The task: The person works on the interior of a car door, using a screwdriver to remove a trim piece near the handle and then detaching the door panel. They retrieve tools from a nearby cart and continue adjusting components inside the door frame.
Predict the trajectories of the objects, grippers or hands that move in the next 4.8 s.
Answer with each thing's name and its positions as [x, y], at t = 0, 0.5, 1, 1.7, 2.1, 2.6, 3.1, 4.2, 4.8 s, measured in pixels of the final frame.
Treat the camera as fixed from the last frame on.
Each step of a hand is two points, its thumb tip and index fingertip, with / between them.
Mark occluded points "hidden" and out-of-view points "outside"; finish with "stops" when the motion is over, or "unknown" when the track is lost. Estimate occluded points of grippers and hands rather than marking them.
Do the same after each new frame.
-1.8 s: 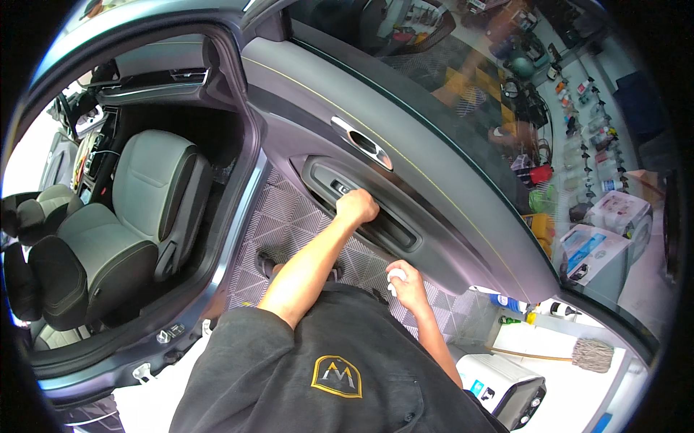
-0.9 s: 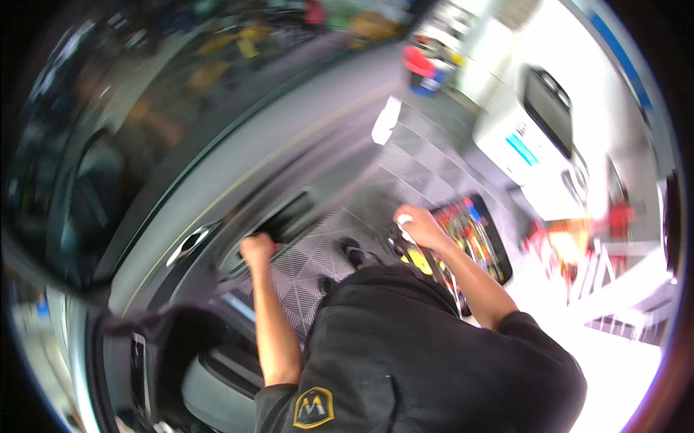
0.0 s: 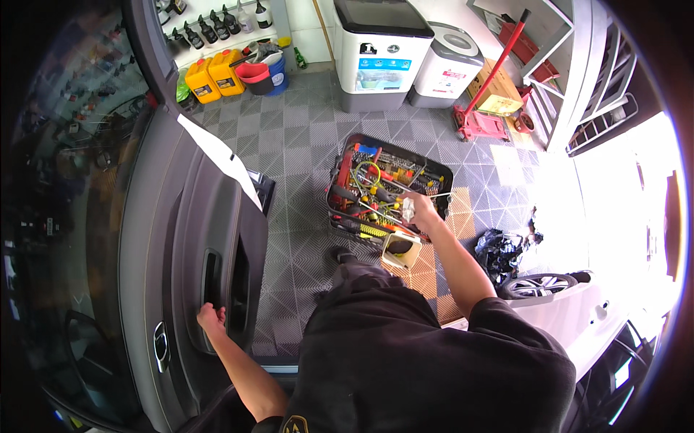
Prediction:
small white bottle: [408, 210] [389, 163] [389, 163] hidden hidden hidden hidden hidden hidden
red and black handled pry screwdriver: hidden [406, 225] [409, 232] [232, 257] [219, 294] [225, 283] [223, 280] [217, 282] [219, 285]
left hand: [209, 303]/[212, 305] [208, 315]/[211, 315] [208, 316]/[212, 317] [217, 305]/[221, 303] [225, 306]/[226, 299] [262, 322]/[248, 322] [260, 334]/[252, 332] [235, 323]/[227, 320] [233, 315]/[226, 315]
right hand: [407, 194]/[401, 198] [415, 201]/[414, 205] [418, 236]/[415, 230] [246, 259]/[235, 253] [220, 289]/[214, 289] [227, 275]/[219, 285] [223, 277]/[217, 284] [214, 283]/[211, 288] [219, 279]/[212, 288]

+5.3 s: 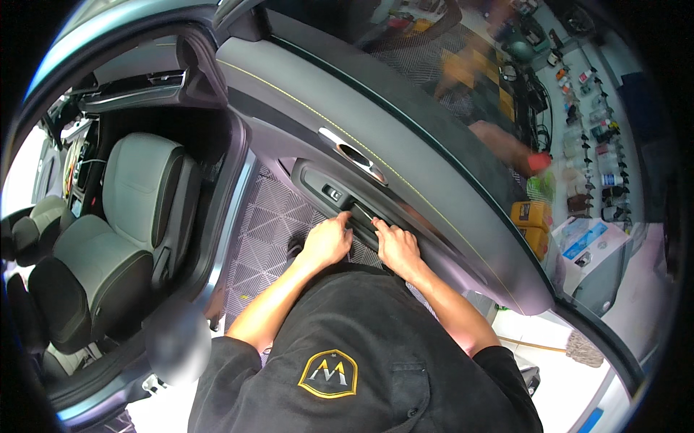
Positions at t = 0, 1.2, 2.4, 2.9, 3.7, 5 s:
red and black handled pry screwdriver: [371, 219] [371, 219] [374, 218] [372, 219] [385, 227] [381, 345]
long black trim strip: [365, 221] [365, 221] [365, 221] [365, 221] [371, 224] [346, 264]
left hand: [349, 233]/[346, 214] [350, 227]/[349, 214] [335, 248]/[342, 216] [333, 248]/[343, 215] [359, 216]/[355, 218] [340, 266]/[343, 260]
right hand: [380, 233]/[378, 221] [384, 237]/[377, 220] [391, 243]/[379, 220] [381, 231]/[379, 221] [395, 242]/[393, 231] [375, 343]/[379, 339]

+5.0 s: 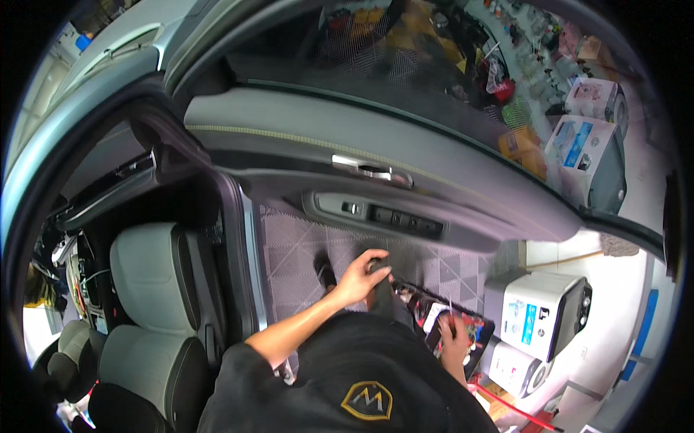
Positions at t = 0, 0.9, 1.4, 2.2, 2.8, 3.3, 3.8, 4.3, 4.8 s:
red and black handled pry screwdriver: [452, 323] [426, 363] [438, 429] [328, 429] outside outside outside outside outside
long black trim strip: [390, 266] [406, 374] [399, 364] [445, 382] [413, 395] [438, 373] [422, 355] [416, 363] [394, 390]
cream plastic container: hidden hidden [407, 374] [407, 374] [407, 374] [407, 374] [407, 374] [407, 367] [394, 379]
left hand: [388, 272]/[388, 265] [410, 360]/[410, 359] [410, 350]/[408, 346] [457, 386]/[452, 386] [409, 400]/[407, 395] [434, 377]/[433, 374] [420, 359]/[420, 354] [413, 368]/[416, 362] [394, 392]/[393, 388]
right hand: [447, 324]/[448, 319] [420, 375]/[421, 372] [436, 428]/[433, 426] [332, 429]/[326, 424] outside [359, 432]/outside outside outside outside

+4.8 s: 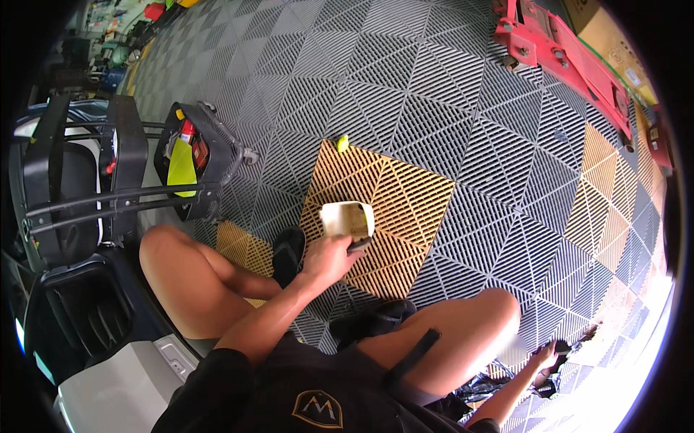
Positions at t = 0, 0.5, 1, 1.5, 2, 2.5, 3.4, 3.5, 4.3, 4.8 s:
red and black handled pry screwdriver: [548, 338] [565, 269] [442, 243] [83, 165] hidden hidden hidden hidden [39, 219] [41, 195]
long black trim strip: [357, 246] [341, 142] [319, 219] [191, 210] hidden [25, 278] [58, 169] [59, 168] [49, 227] [63, 217]
cream plastic container: [348, 222] [352, 229] [357, 225] [260, 218] hidden [20, 259] [52, 208] stops
black rolling tool cart: [87, 184] [87, 184] [87, 184] [87, 184] [87, 184] [87, 184] [78, 156] [77, 157] [59, 159] [59, 159]
dark gray plastic scraper: [557, 349] [570, 265] [419, 237] [103, 170] hidden hidden hidden hidden [44, 218] [43, 196]
left hand: [360, 248]/[347, 244] [349, 140]/[339, 135] [339, 220]/[328, 222] [193, 221]/[206, 215] unknown
right hand: [556, 341]/[554, 343] [546, 277]/[546, 264] [404, 240]/[404, 247] [103, 209]/[123, 212] unknown

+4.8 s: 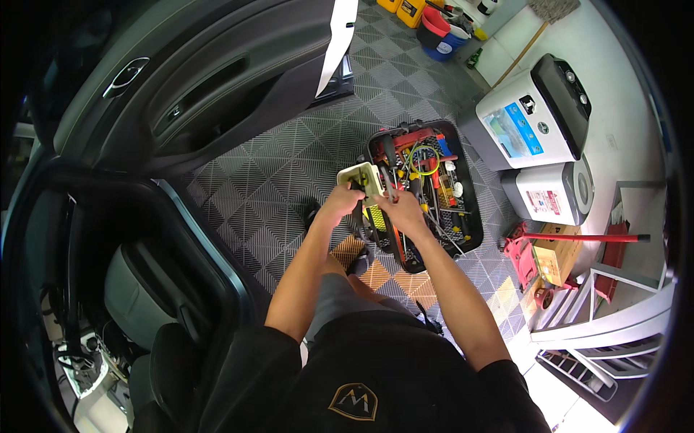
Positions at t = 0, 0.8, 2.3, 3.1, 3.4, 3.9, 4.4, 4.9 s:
red and black handled pry screwdriver: [393, 189] [414, 224] [412, 207] [412, 199] [419, 197] hidden hidden hidden
long black trim strip: [357, 206] [366, 192] stops
left hand: [358, 195]/[358, 191] [326, 208]/[325, 201] [271, 213]/[279, 201] [298, 266]/[301, 242] [203, 239]/[207, 249] [173, 199]/[175, 191] [192, 143]/[175, 119] [190, 137]/[169, 114]
right hand: [376, 196]/[383, 205] [395, 226]/[390, 221] [411, 215]/[411, 207] [411, 203]/[415, 192] [419, 203]/[421, 193] [399, 161]/[409, 155] [223, 107]/[223, 93] [269, 130]/[271, 117]

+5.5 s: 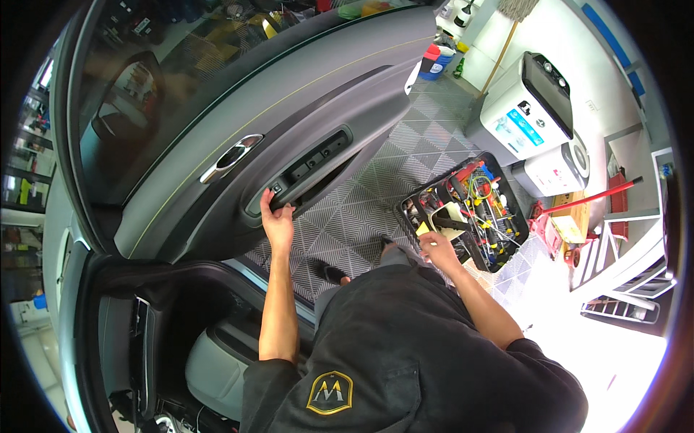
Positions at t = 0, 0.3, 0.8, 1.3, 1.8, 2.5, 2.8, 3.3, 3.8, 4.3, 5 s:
left hand: [290, 203]/[270, 188] [278, 205]/[258, 188] [292, 197]/[266, 184] [265, 191]/[251, 192] [274, 212]/[251, 192] [294, 210]/[264, 193] [305, 211]/[270, 192] [312, 216]/[279, 194] [307, 223]/[286, 191] [314, 223]/[287, 193] [356, 328]/[353, 330]
right hand: [424, 245]/[420, 239] [432, 224]/[429, 218] [471, 230]/[468, 227] [481, 231]/[478, 228] [480, 237]/[477, 233] [507, 212]/[499, 203] [490, 190]/[484, 187] [486, 193]/[480, 190] [480, 195]/[476, 191] [482, 182]/[478, 181] [496, 217]/[484, 218]

